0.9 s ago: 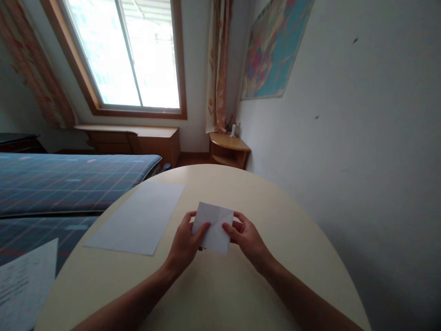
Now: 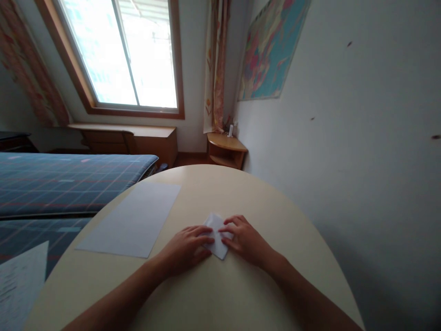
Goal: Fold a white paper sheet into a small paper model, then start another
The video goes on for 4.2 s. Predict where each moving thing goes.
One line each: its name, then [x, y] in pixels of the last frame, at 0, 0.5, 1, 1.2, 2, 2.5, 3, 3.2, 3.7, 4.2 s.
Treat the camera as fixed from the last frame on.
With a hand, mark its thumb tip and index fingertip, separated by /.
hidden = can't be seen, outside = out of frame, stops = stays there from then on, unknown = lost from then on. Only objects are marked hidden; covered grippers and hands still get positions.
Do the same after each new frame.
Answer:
left hand: [208, 251]/[216, 244] [208, 249]/[218, 238] [203, 237]/[215, 233] [204, 232]/[210, 232] [203, 227]/[205, 227] [206, 229]/[212, 222] [205, 229]/[206, 224] [203, 229]/[202, 225] [205, 230]/[203, 230] [208, 228]/[206, 229]
right hand: [223, 240]/[219, 231] [220, 260]/[214, 234] [229, 237]/[223, 238] [229, 233]/[226, 238] [226, 224]/[226, 225] [227, 223]/[225, 224] [224, 224]/[224, 225] [227, 225]/[226, 224] [222, 227]/[223, 225] [222, 227]/[223, 221]

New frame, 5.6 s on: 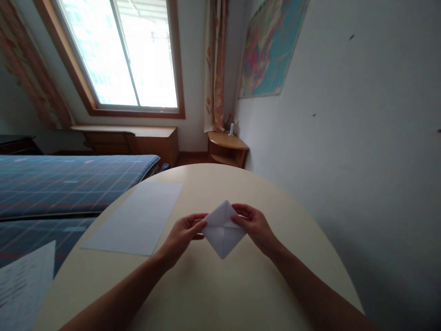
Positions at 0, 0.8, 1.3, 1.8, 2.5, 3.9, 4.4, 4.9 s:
small folded white paper model: [225, 229] [221, 235] [223, 245] [226, 246] [225, 248] hidden [224, 237] [222, 233]
left hand: [208, 220]/[211, 216] [214, 227]/[214, 225] [210, 239]/[214, 222] [225, 260]/[222, 230] [227, 264]/[226, 230] unknown
right hand: [231, 217]/[230, 208] [228, 223]/[225, 214] [222, 230]/[219, 221] [224, 230]/[221, 221] [230, 239]/[224, 240] [249, 226]/[245, 225] [240, 229]/[236, 228] [235, 225]/[231, 219]

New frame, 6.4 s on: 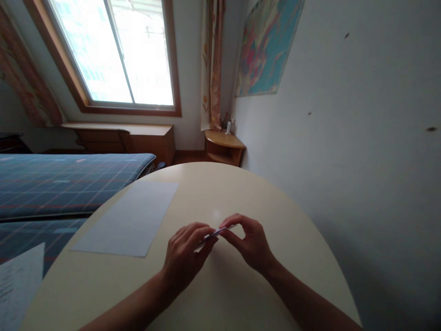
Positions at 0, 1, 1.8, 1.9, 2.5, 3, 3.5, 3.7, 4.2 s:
small folded white paper model: [214, 234] [211, 213] [214, 232] [213, 231] [212, 233] [211, 238] [211, 236] [214, 237] [213, 230]
left hand: [213, 236]/[214, 234] [197, 214]/[194, 215] [196, 231]/[200, 234] [194, 231]/[199, 235] [198, 241]/[201, 239] [196, 248]/[210, 230] [197, 244]/[208, 234] [200, 244]/[207, 240] [200, 241]/[207, 240]
right hand: [220, 231]/[222, 229] [218, 228]/[218, 214] [228, 230]/[216, 228] [227, 231]/[216, 231] [220, 241]/[211, 231] [222, 249]/[209, 224] [223, 248]/[209, 228] [222, 247]/[208, 235] [225, 239]/[218, 242]

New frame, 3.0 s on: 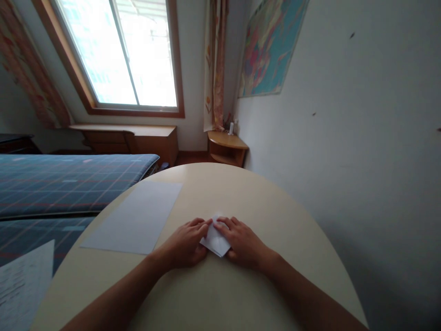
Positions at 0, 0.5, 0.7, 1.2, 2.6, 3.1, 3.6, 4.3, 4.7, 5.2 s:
small folded white paper model: [216, 238] [216, 236] [218, 237] [217, 230] [219, 228] [221, 229] [217, 226] stops
left hand: [200, 247]/[214, 230] [202, 244]/[212, 234] [204, 244]/[212, 240] [204, 240]/[211, 240] [203, 235]/[218, 223] [202, 238]/[220, 229] [203, 237]/[215, 225] [200, 230]/[194, 211] [199, 236]/[191, 210] [203, 235]/[203, 220]
right hand: [226, 249]/[213, 224] [227, 248]/[213, 228] [226, 247]/[212, 235] [230, 239]/[222, 242] [229, 227]/[231, 230] [229, 227]/[227, 226] [219, 248]/[214, 229] [208, 259]/[212, 234] [209, 261]/[212, 234] [203, 264]/[207, 235]

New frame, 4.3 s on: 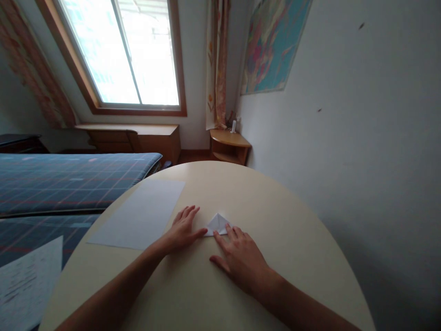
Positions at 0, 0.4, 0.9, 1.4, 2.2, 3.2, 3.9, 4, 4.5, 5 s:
small folded white paper model: [218, 226] [217, 227] [218, 225] [222, 225] [228, 224] [225, 226] [225, 220] [225, 221] [224, 221] [220, 220]
left hand: [203, 228]/[197, 209] [202, 234]/[194, 208] [206, 232]/[206, 218] [211, 238]/[219, 233] [220, 248]/[228, 230] [218, 233]/[223, 233] [215, 230]/[222, 227] [216, 231]/[222, 227] [214, 230]/[225, 224] [215, 226]/[218, 224]
right hand: [211, 257]/[215, 231] [212, 258]/[215, 232] [206, 261]/[210, 232] [213, 261]/[216, 232] [228, 263]/[233, 230] [236, 231]/[233, 231] [232, 227]/[229, 219] [231, 226]/[227, 220] [229, 229]/[226, 224] [226, 226]/[221, 222]

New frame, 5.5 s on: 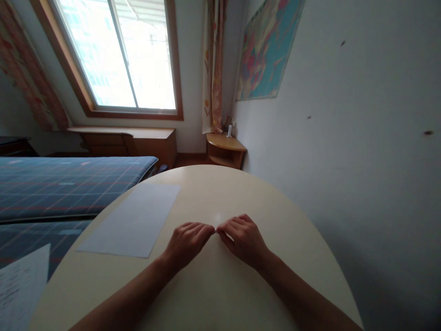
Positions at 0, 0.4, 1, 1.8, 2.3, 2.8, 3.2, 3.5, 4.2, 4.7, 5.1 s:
small folded white paper model: [216, 230] [217, 229] [218, 230] [217, 225] [218, 221] [218, 213] [218, 219] [216, 223] [213, 226] stops
left hand: [212, 232]/[213, 234] [208, 229]/[204, 231] [209, 233]/[210, 229] [204, 227]/[205, 228] [201, 225]/[202, 225] [206, 227]/[205, 227] [214, 233]/[215, 225] [215, 234]/[217, 223] [209, 236]/[212, 213] [206, 232]/[210, 209] [202, 230]/[212, 213]
right hand: [220, 229]/[219, 234] [227, 225]/[226, 229] [226, 226]/[226, 230] [231, 223]/[231, 225] [237, 218]/[237, 219] [222, 220]/[230, 212] [219, 225]/[224, 212] [217, 230]/[221, 215] [216, 235]/[220, 213] [221, 231]/[217, 213] [227, 226]/[215, 217]

